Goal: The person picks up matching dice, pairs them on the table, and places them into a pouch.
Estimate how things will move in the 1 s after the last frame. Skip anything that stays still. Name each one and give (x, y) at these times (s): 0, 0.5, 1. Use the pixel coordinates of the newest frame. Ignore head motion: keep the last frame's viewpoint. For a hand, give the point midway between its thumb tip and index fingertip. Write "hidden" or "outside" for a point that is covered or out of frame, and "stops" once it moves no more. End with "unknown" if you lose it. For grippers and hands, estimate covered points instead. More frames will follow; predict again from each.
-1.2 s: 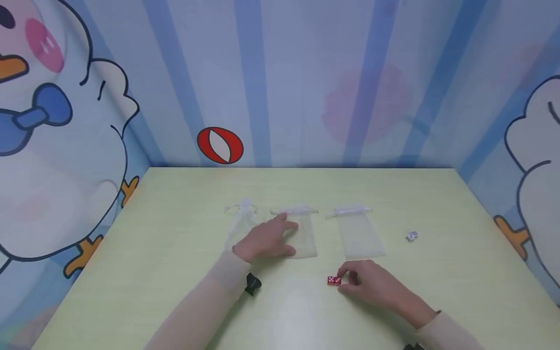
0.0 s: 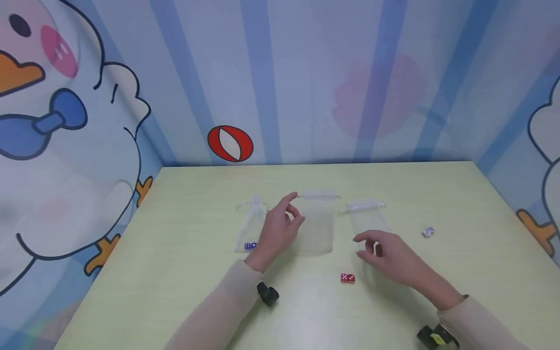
sheer white drawstring pouch: (316, 224) (329, 230) hidden
left hand: (299, 201) (307, 212) unknown
right hand: (349, 242) (339, 220) unknown

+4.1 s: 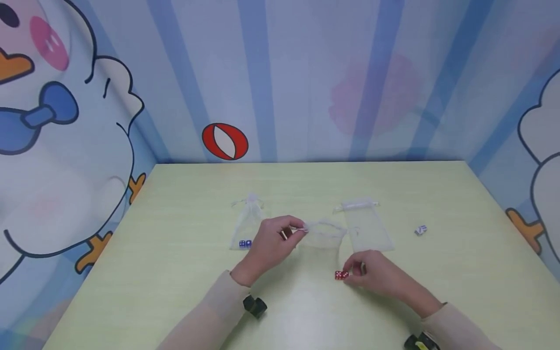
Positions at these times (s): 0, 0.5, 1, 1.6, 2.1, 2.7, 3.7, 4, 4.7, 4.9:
red die: (339, 275) (339, 275) (339, 275) (339, 275) (339, 275) (339, 275) (339, 275) (339, 275) (336, 267) (335, 263)
red die: (345, 275) (353, 248) (356, 222) (336, 224) (331, 257) (323, 244) stops
right hand: (339, 269) (345, 245) (348, 222) (331, 223) (328, 226) (330, 224) (334, 262) (333, 269) (330, 264) (329, 261)

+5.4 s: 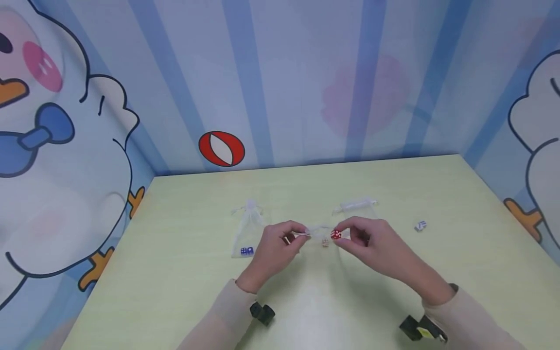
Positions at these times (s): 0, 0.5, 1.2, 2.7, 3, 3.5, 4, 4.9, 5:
red die: (336, 234) (335, 227) (329, 250) (324, 247) (325, 248) (318, 262) (316, 260) stops
red die: (325, 243) (324, 249) (321, 247) (316, 248) (317, 249) (311, 262) (308, 259) (307, 257) (305, 255)
sheer white drawstring pouch: (323, 237) (321, 239) (321, 241) (317, 238) (316, 239) (308, 245) (302, 243) (294, 240) (294, 239)
left hand: (306, 230) (306, 230) (306, 230) (297, 226) (296, 227) (287, 223) (280, 221) (266, 218) (265, 217)
right hand: (330, 235) (330, 227) (328, 226) (336, 226) (336, 225) (335, 225) (336, 219) (341, 212) (341, 212)

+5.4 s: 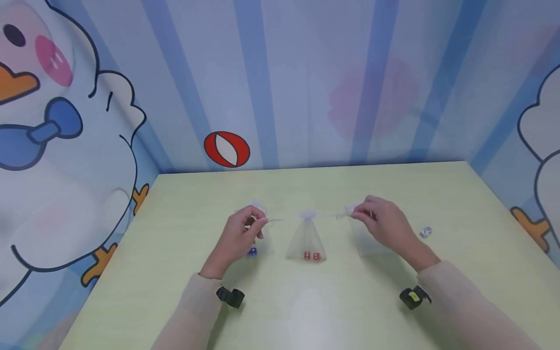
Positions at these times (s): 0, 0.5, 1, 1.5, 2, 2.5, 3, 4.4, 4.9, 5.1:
sheer white drawstring pouch: (306, 239) (304, 236) (301, 228) stops
white die: (423, 233) (423, 233) (423, 233) hidden hidden hidden hidden (408, 233) (378, 245) (363, 257)
left hand: (267, 216) (266, 214) (270, 209) (306, 211) (344, 219) (359, 227) (360, 232) stops
right hand: (347, 212) (342, 208) (351, 207) (364, 211) (379, 219) (407, 223) (410, 228) (397, 229) (368, 240) (354, 250)

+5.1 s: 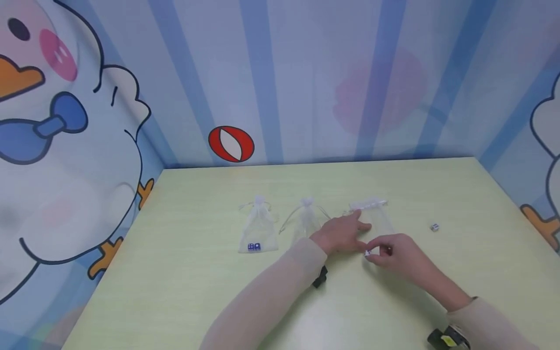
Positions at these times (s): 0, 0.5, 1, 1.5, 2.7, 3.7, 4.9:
white die: (367, 254) (339, 274) (334, 274) stops
white die: (435, 227) (435, 227) (435, 227) (435, 227) hidden (433, 228) (354, 269)
right hand: (359, 247) (334, 267) (328, 267) (330, 264) (409, 211) (421, 223) (348, 262)

